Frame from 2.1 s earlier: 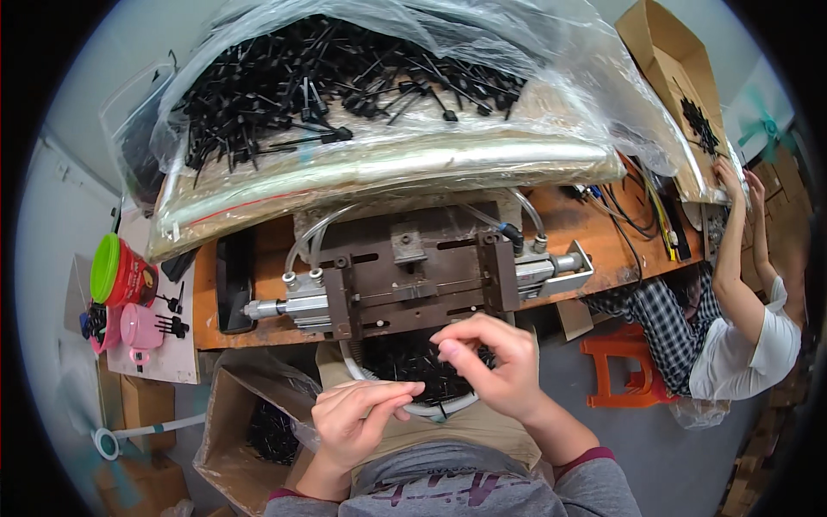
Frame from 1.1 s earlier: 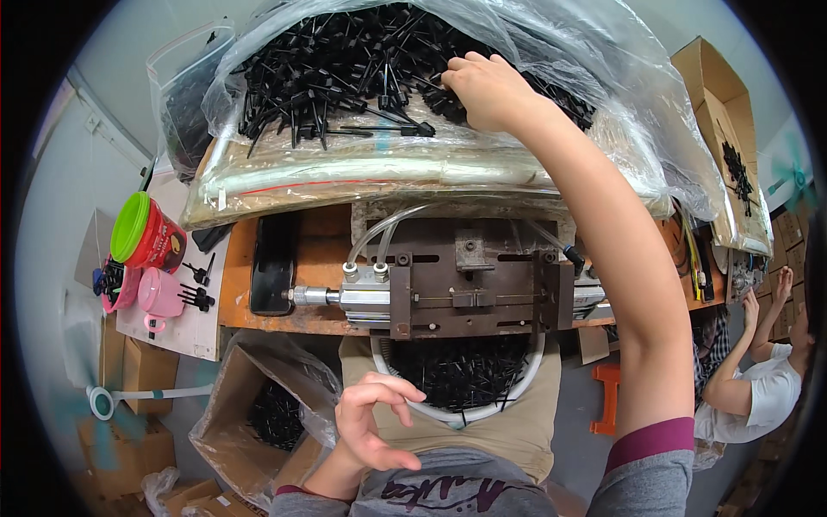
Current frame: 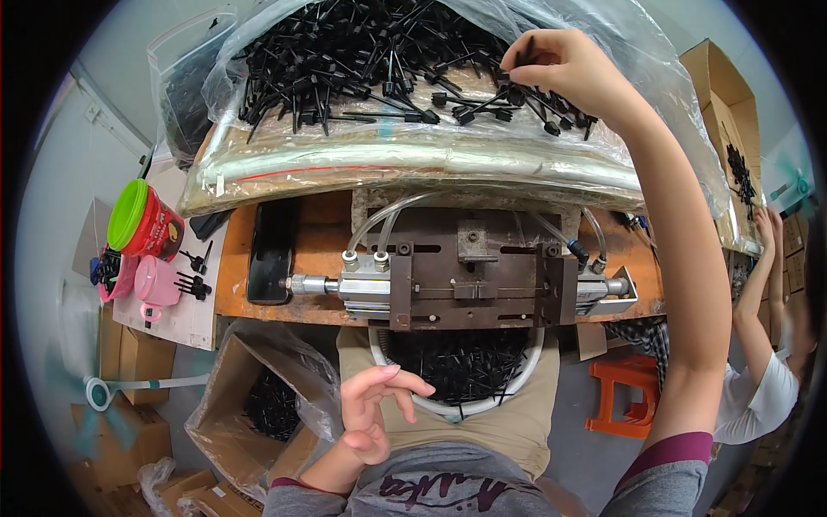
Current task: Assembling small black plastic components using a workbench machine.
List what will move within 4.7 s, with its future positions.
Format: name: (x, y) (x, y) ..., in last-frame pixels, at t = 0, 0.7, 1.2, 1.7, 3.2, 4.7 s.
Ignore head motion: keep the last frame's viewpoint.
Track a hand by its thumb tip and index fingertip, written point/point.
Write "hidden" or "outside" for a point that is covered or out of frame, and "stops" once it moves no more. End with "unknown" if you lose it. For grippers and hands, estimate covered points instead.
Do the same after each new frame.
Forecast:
black plastic applicator stem: (525, 56) (576, 72) hidden hidden (482, 295) hidden
black plastic applicator stem: hidden hidden hidden hidden (425, 322) (432, 350)
black plastic applicator stem: hidden hidden hidden (545, 191) (417, 326) (412, 344)
left hand: (340, 452)/(392, 362) (416, 443)/(403, 363) (427, 408)/(394, 339) (446, 383)/(395, 296) (432, 346)/(444, 335) (430, 353)/(455, 354)
right hand: (515, 74)/(513, 69) (562, 84)/(556, 73) (557, 73)/(565, 71) (533, 219)/(538, 211) (481, 362)/(487, 342) (454, 400)/(452, 381)

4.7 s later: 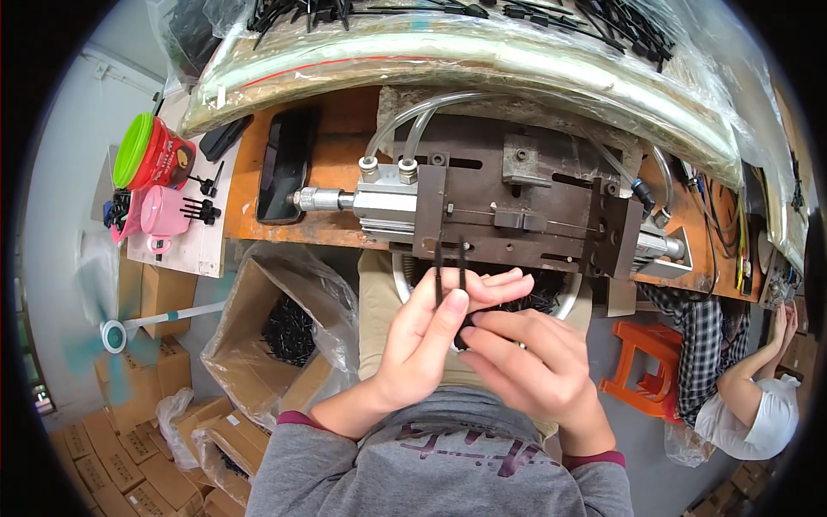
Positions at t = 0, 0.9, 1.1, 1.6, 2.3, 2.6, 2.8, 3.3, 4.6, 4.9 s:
black plastic applicator stem: (461, 287) (520, 211) (520, 210) hidden hidden hidden hidden hidden hidden hidden
black plastic applicator stem: (438, 278) (473, 258) (481, 278) (521, 218) (520, 207) (524, 261) hidden hidden hidden hidden
left hand: (459, 291)/(489, 296) (465, 326)/(468, 238) (470, 344)/(477, 294) (512, 296)/(522, 271) (508, 284)/(514, 262) (504, 336)/(509, 313) (499, 349)/(506, 326) (461, 310)/(467, 284) (394, 273)/(380, 248) (379, 222)/(376, 199)
right hand: (480, 350)/(481, 328) (522, 291)/(521, 267) (521, 290)/(519, 267) (507, 362)/(510, 344) (513, 329)/(517, 308) (516, 346)/(524, 334) (503, 365)/(507, 356) (485, 353)/(485, 328) (537, 346)/(539, 337) (510, 359)/(509, 347)

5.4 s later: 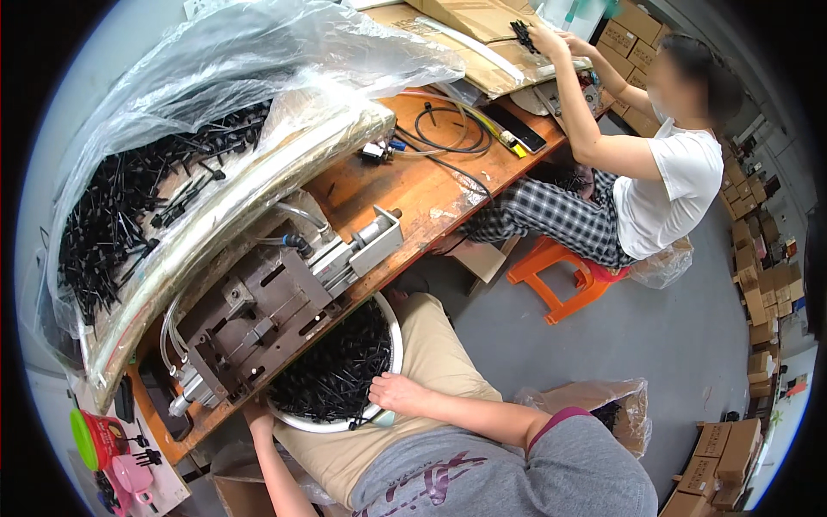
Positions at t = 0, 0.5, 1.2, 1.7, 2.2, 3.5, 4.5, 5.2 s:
round white basket of black parts: (336, 366) (344, 364) (332, 382) stops
pair of black plastic applicator stems: hidden hidden hidden hidden hidden hidden (195, 191) (229, 292)
left hand: (261, 392)/(250, 382) (275, 403)/(258, 383) (313, 430)/(283, 420) (345, 420)/(321, 405) (346, 416)/(324, 402) unknown
right hand: (380, 402)/(381, 400) (385, 410)/(384, 407) (353, 432)/(345, 421) outside outside (335, 441)/(320, 426) (196, 182)/(195, 175) (186, 267)/(184, 269)

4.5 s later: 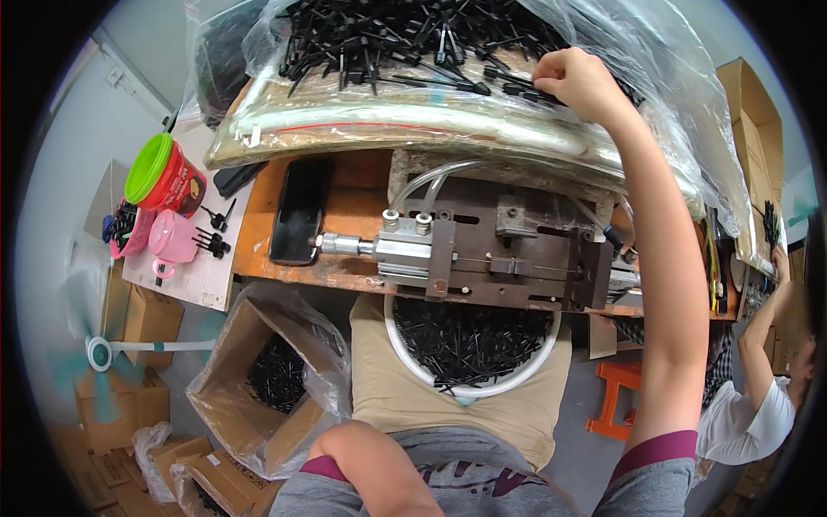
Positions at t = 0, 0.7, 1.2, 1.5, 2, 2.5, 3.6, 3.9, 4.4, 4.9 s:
pair of black plastic applicator stems: (527, 89) (529, 211) (512, 352) (513, 362) (507, 362) (490, 336) (522, 338) (518, 354) stops
left hand: outside (473, 409)/(442, 346) (487, 399)/(497, 373) (491, 407)/(502, 384) (487, 407)/(496, 386) (495, 376)/(498, 344) (498, 378)/(500, 358) (498, 408)/(513, 379) (495, 416)/(505, 392) (494, 415)/(503, 390)
right hand: (539, 85)/(537, 78) (587, 176)/(571, 170) (545, 308)/(530, 309) (535, 313)/(526, 317) (539, 307)/(530, 314) (527, 330)/(517, 323) (569, 302)/(551, 303) (554, 303)/(533, 312) (555, 311)/(532, 322) (551, 318)/(528, 329)

